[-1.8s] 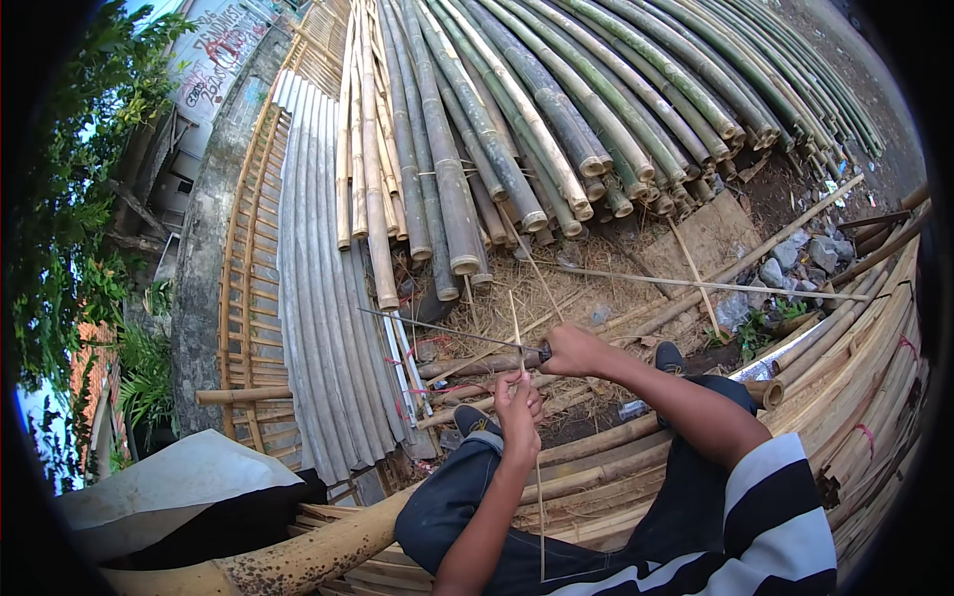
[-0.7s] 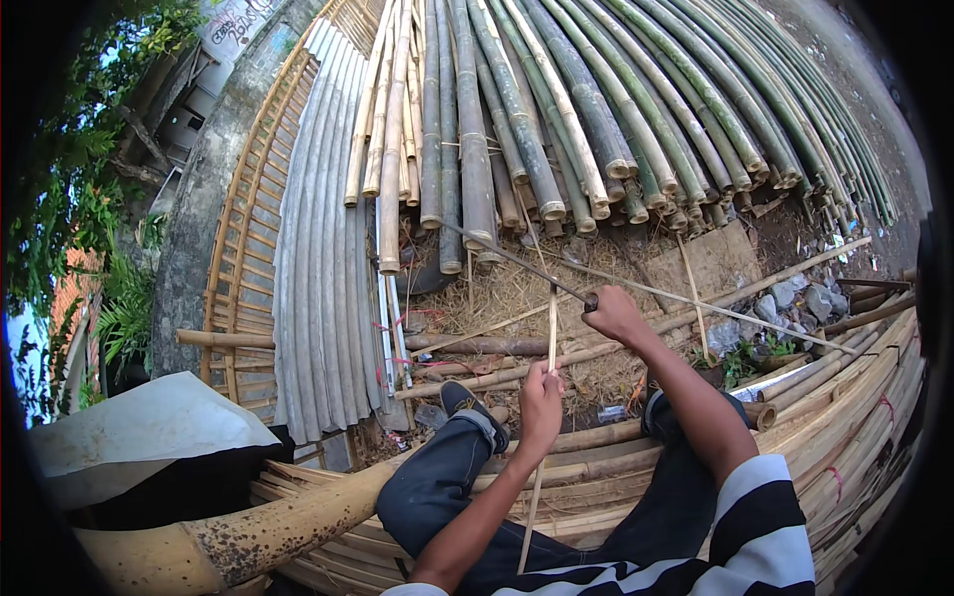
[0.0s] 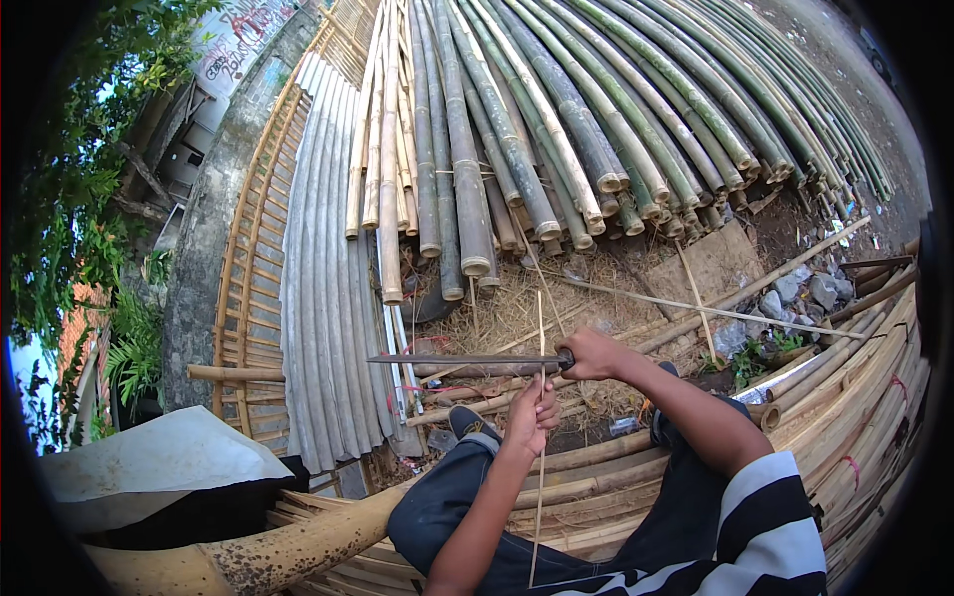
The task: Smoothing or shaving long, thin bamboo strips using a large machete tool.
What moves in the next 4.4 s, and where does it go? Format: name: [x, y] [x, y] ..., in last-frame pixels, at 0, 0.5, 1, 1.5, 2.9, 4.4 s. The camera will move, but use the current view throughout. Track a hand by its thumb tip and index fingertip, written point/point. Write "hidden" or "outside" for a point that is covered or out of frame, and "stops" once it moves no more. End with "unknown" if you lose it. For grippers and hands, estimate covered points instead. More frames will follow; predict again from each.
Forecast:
large machete: [484, 359] [551, 222] [521, 292] [498, 331] [465, 381] [558, 219]
right hand: [566, 367]/[573, 359] [586, 307]/[596, 310] [572, 343]/[582, 338] [569, 346]/[569, 338] [551, 375]/[555, 363] [586, 308]/[599, 313]

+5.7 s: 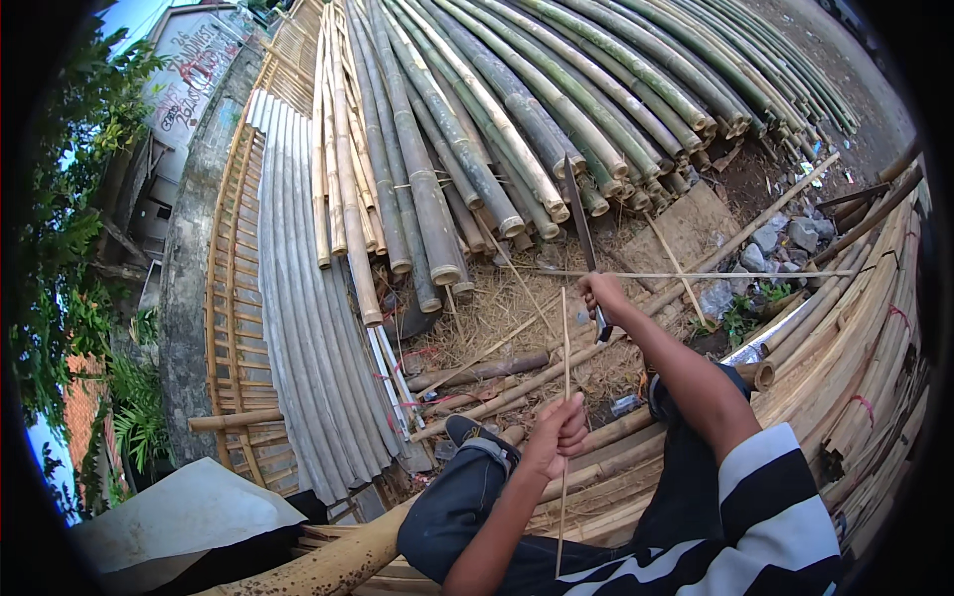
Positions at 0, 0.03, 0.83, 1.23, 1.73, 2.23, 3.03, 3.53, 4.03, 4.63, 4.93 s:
large machete: [584, 238] [590, 239] [461, 375] [566, 215] [457, 350] [584, 256] [589, 332] [621, 364] [627, 350] stops
thin bamboo strip: [566, 428] [553, 427] [534, 430] [520, 428] [529, 428] [565, 428] [527, 506] outside hidden [522, 403] [531, 420]
left hand: [568, 393]/[561, 419] [559, 389]/[552, 414] [526, 381]/[534, 402] [516, 378]/[526, 393] [514, 375]/[529, 395] [557, 396]/[565, 419] [527, 446]/[500, 385] unknown
right hand: [579, 288]/[583, 292] [580, 284]/[583, 288] [543, 357]/[548, 346] [580, 278]/[589, 285] [541, 354]/[549, 340] [589, 286]/[594, 292] [586, 395]/[605, 392] [611, 404]/[617, 405] [613, 393]/[617, 396] [618, 398]/[622, 399] [620, 399]/[624, 400]

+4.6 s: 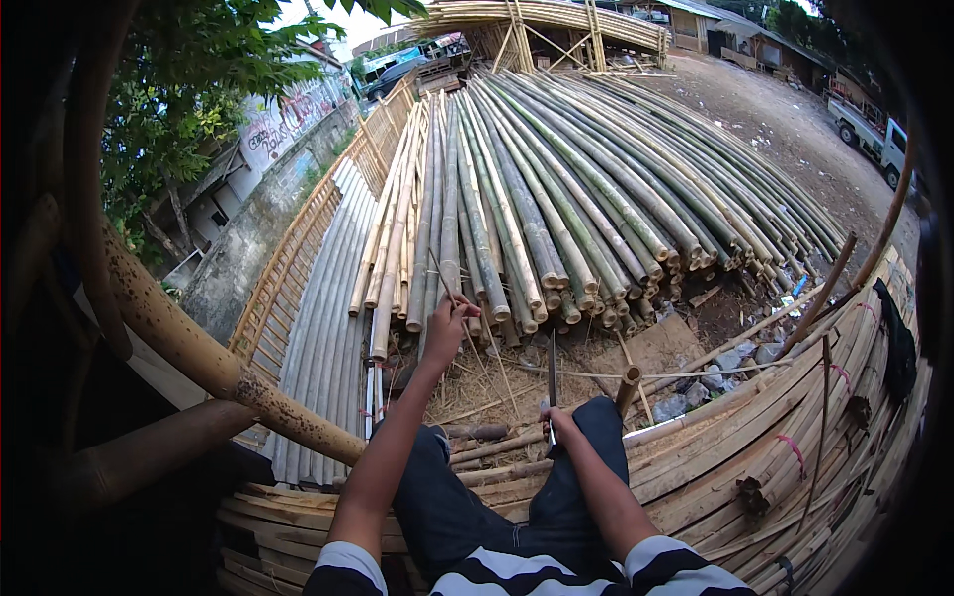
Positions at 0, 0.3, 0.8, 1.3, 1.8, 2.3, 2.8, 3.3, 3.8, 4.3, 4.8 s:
large machete: [552, 381] [547, 382] [544, 390] [540, 392] [538, 388] [530, 390] [497, 386] [494, 386] [492, 388] [495, 382] [506, 394]
thin bamboo strip: [456, 310] [467, 388] [464, 397] [491, 401] [499, 384] [500, 387] [487, 378] [479, 374] [480, 373] [503, 383] [509, 381]
left hand: [462, 303]/[467, 303] [472, 385]/[475, 385] [470, 398]/[474, 397] [493, 393]/[496, 394] [504, 373]/[506, 375] [488, 369]/[488, 365] [476, 368]/[472, 365] [474, 366]/[469, 363] [476, 364]/[474, 360] [473, 359]/[471, 360] [467, 354]/[468, 354]
right hand: [540, 416]/[543, 417] [541, 415]/[544, 417] [541, 424]/[545, 424] [539, 426]/[544, 426] [537, 425]/[541, 426] [535, 424]/[539, 428] [507, 428]/[514, 434] [504, 426]/[513, 429] [504, 427]/[511, 429] [500, 423]/[503, 427] [516, 436]/[518, 440]

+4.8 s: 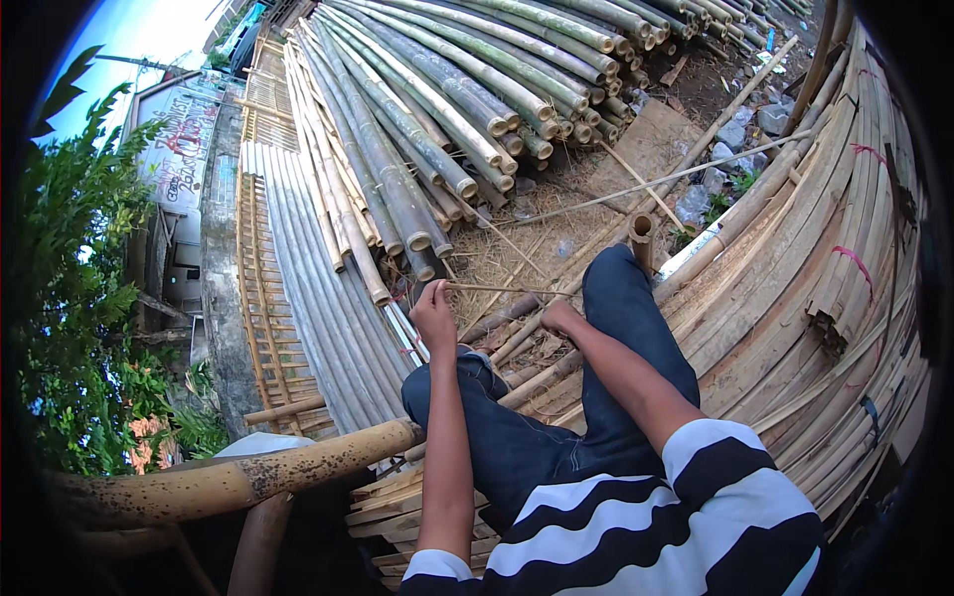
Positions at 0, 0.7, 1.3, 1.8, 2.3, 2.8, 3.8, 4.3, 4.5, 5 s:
large machete: [507, 297] [535, 313] [489, 309] [504, 312] [513, 308] [532, 311] [492, 298] [491, 291] [486, 284] [487, 284]
thin bamboo strip: [499, 289] [468, 311] [486, 318] [486, 318] [493, 319] [496, 316] [481, 298] [479, 293] stops
left hand: [437, 287]/[439, 285] [441, 288]/[449, 299] [459, 289]/[459, 291] [462, 288]/[463, 292] [465, 287]/[465, 291] [464, 280]/[466, 285] stops
right hand: [545, 325]/[549, 327] [550, 352]/[558, 353] [523, 355]/[530, 355] [527, 355]/[534, 354] [531, 348]/[538, 346] [546, 342]/[551, 341] [513, 342]/[521, 343] stops

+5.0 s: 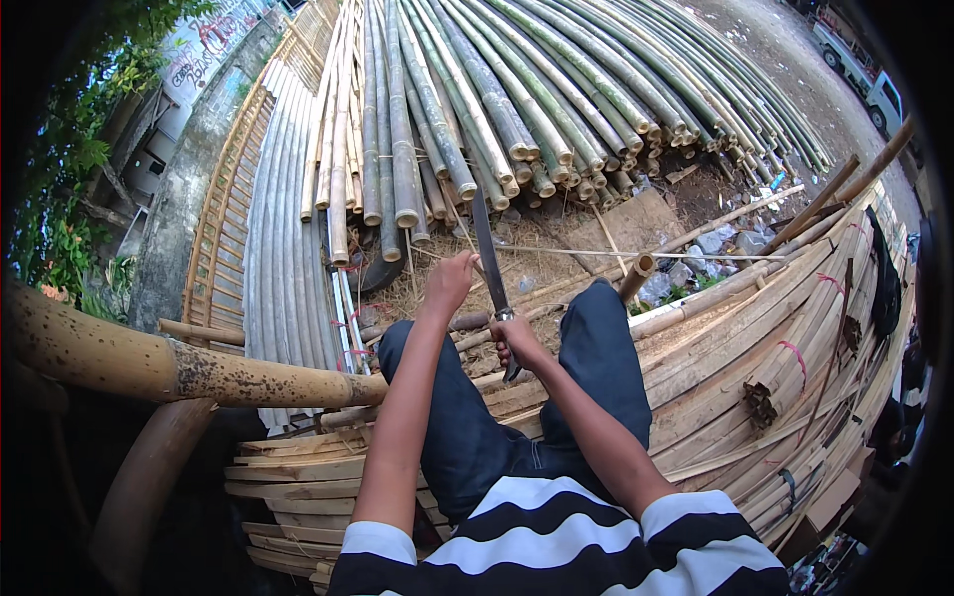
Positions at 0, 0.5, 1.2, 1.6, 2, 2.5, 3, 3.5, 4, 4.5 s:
large machete: [490, 268] [490, 274] [497, 274] [499, 286] [496, 273] [494, 269] [489, 276] [483, 267] [484, 284] [479, 254]
right hand: [494, 328]/[502, 330] [495, 333]/[502, 332] [500, 335]/[505, 337] [503, 335]/[510, 337] [501, 333]/[510, 334] [500, 327]/[507, 328] [499, 333]/[505, 334] [492, 327]/[498, 329] [493, 326]/[501, 327] [482, 311]/[490, 312]

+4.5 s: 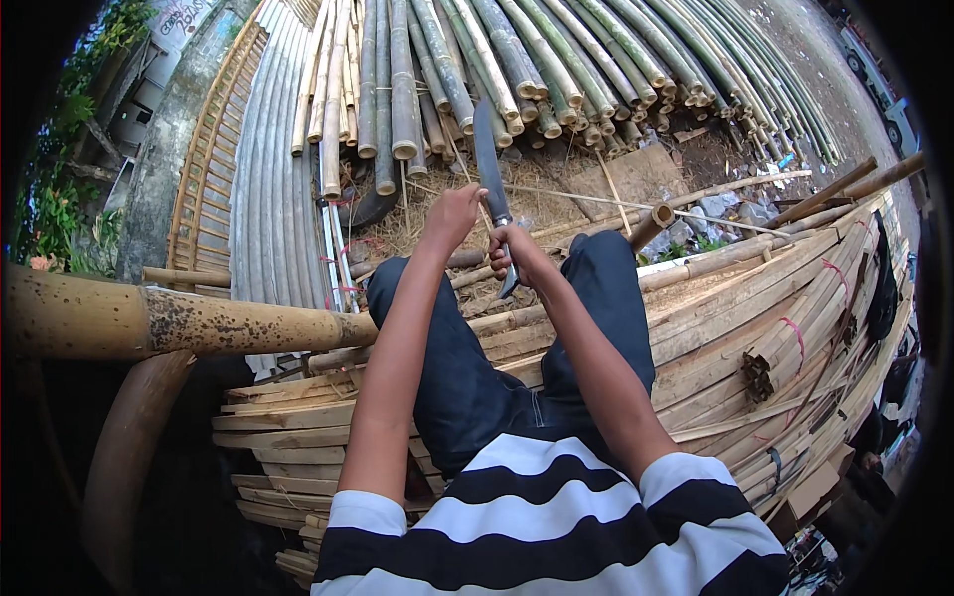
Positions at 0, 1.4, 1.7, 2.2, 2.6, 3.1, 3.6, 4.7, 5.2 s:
large machete: [493, 186] [524, 248] [508, 237] [495, 213] [492, 204] [493, 208] [505, 213] [521, 229] [526, 236]
thin bamboo strip: [486, 221] [493, 216] [486, 209] [493, 209] [501, 220] [506, 218] [511, 215] stops
left hand: [483, 190]/[475, 198] [468, 178]/[468, 174] [462, 184]/[462, 181] [465, 182]/[465, 181] [466, 188]/[467, 187] [469, 191]/[472, 189] [474, 191]/[479, 188] [481, 190]/[485, 187] [483, 191]/[488, 188]
right hand: [493, 247]/[501, 248] [514, 284]/[518, 287] [509, 283]/[513, 285] [497, 275]/[502, 277] [500, 276]/[509, 278] [504, 273]/[512, 275] [505, 273]/[511, 276] [511, 268]/[516, 271] [512, 265]/[519, 268]

